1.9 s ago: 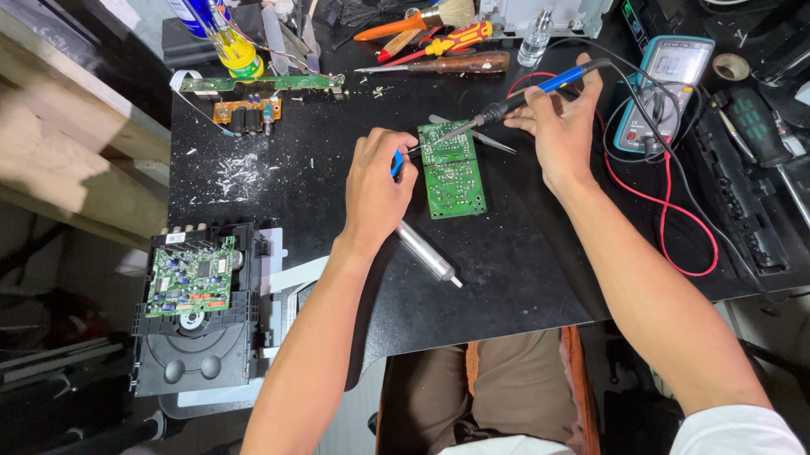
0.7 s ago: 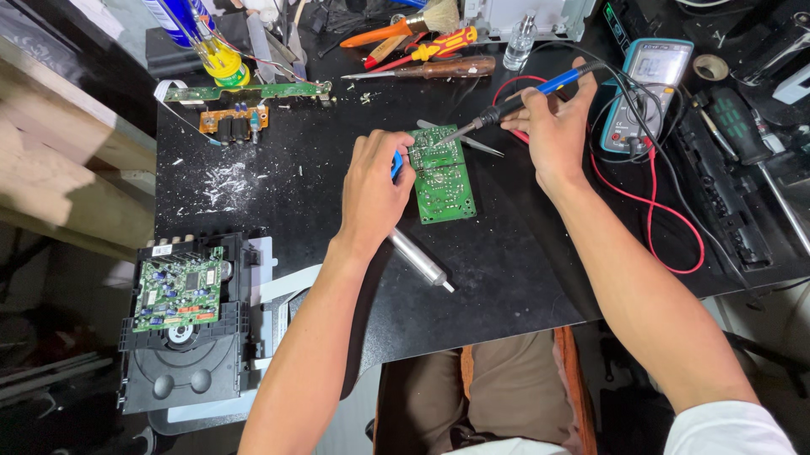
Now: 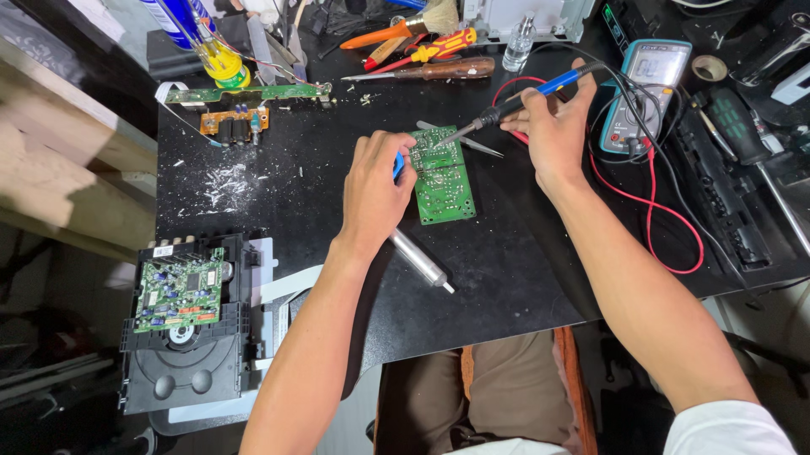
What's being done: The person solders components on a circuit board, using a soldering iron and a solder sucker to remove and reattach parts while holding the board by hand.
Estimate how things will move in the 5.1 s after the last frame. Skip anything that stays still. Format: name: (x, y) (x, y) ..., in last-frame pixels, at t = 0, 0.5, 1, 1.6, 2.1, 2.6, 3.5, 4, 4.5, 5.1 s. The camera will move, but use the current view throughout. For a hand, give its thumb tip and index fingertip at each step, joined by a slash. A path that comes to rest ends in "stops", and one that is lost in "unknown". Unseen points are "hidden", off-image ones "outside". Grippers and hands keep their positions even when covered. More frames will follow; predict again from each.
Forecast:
blue and silver solder sucker: (406, 248) (406, 248) (406, 248) (406, 248) (389, 237) (322, 156) (315, 137) (324, 137) (333, 133) (332, 119)
blue solder wire spool: (397, 164) (347, 148) (338, 167) (335, 173) stops
left hand: (410, 164)/(410, 142) (362, 156)/(356, 119) (351, 175)/(340, 144) (383, 200)/(359, 189) (386, 192)/(365, 188) (313, 126)/(296, 113) (305, 126)/(288, 111) (320, 127)/(301, 114) (321, 122)/(308, 106) (297, 105)/(318, 94)

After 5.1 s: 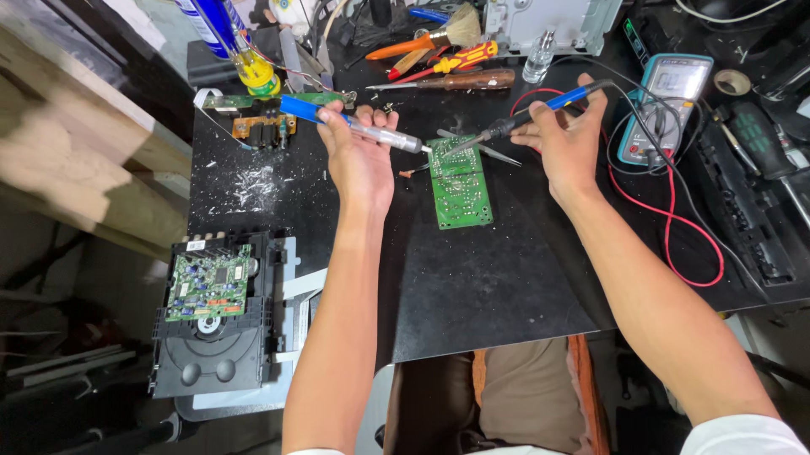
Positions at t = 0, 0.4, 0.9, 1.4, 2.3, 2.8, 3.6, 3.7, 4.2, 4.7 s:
blue and black soldering iron: (524, 116) (524, 117) (523, 119) (522, 119) (520, 119) (521, 119) (529, 111) (531, 109) (542, 111) (541, 110)
blue and silver solder sucker: (357, 126) (362, 133) (363, 135) (366, 135) (380, 133) (392, 132) (298, 131) (285, 133) (235, 141) (231, 138)
left hand: (323, 114)/(342, 104) (341, 117)/(341, 111) (348, 120)/(352, 115) (354, 120)/(357, 111) (377, 120)/(374, 111) (396, 122)/(391, 112) (232, 130)/(302, 129) (217, 128)/(288, 131) (226, 128)/(251, 134) (213, 129)/(236, 129)
right hand: (537, 108)/(582, 79) (536, 109)/(583, 82) (538, 109)/(585, 83) (537, 109)/(584, 82) (536, 109)/(582, 83) (536, 110)/(583, 83) (551, 101)/(598, 74) (553, 102)/(600, 74) (562, 111)/(601, 82) (561, 111)/(603, 81)

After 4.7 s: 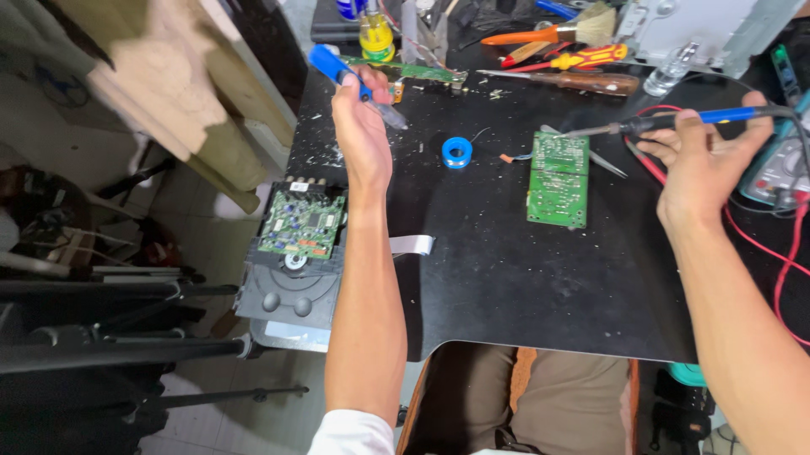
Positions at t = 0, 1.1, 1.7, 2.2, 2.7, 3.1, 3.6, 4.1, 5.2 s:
blue and black soldering iron: (661, 121) (638, 129) (639, 128) (638, 126) (637, 126) (640, 125) (657, 118) (662, 123) (661, 128)
blue and silver solder sucker: (361, 90) (478, 107) (480, 107) (486, 107) (499, 108) (520, 112) (446, 91) (369, 95) (492, 106)
left hand: (347, 78)/(365, 81) (473, 96)/(474, 86) (476, 96)/(477, 89) (485, 97)/(485, 88) (503, 100)/(501, 91) (539, 110)/(532, 102) (408, 76)/(450, 73) (336, 74)/(369, 87) (495, 100)/(490, 82)
right hand: (685, 125)/(743, 101) (664, 121)/(725, 102) (663, 119)/(723, 102) (663, 118)/(722, 99) (662, 118)/(721, 100) (664, 117)/(726, 99) (689, 112)/(749, 98) (688, 118)/(744, 102) (688, 122)/(747, 104)

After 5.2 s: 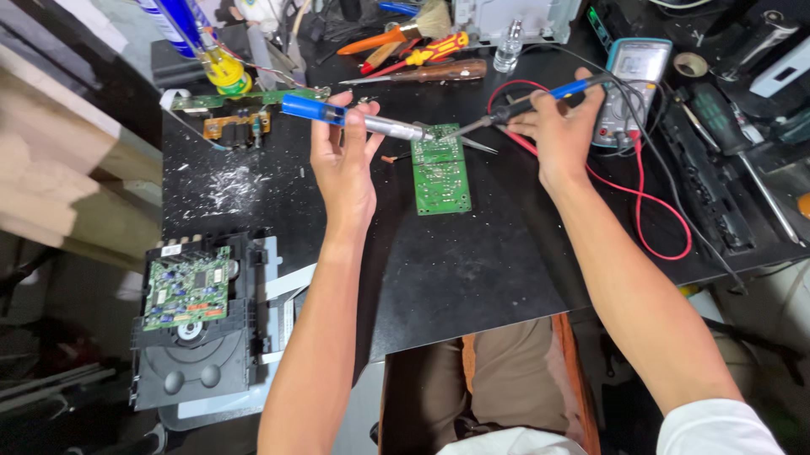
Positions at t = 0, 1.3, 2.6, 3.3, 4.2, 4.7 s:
blue and silver solder sucker: (356, 120) (373, 123) (232, 130) (228, 135) (365, 118) (365, 121)
left hand: (353, 114)/(348, 97) (376, 119)/(372, 109) (171, 131)/(229, 122) (211, 124)/(241, 133) (364, 114)/(358, 102) (364, 116)/(359, 104)
right hand: (540, 97)/(582, 71) (531, 97)/(577, 69) (543, 91)/(585, 68) (555, 99)/(597, 77) (547, 101)/(565, 96) (544, 103)/(564, 98)

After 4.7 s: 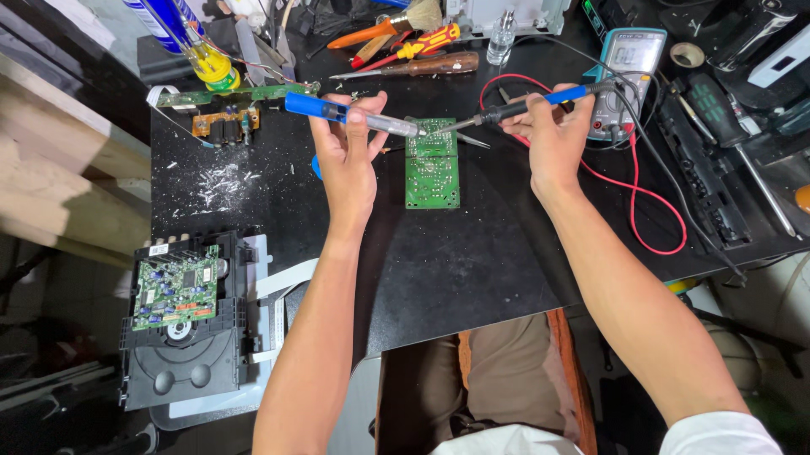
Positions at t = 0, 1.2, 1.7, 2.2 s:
blue and silver solder sucker: (354, 116) (336, 118) stops
left hand: (354, 111)/(349, 100) (333, 109)/(327, 99) stops

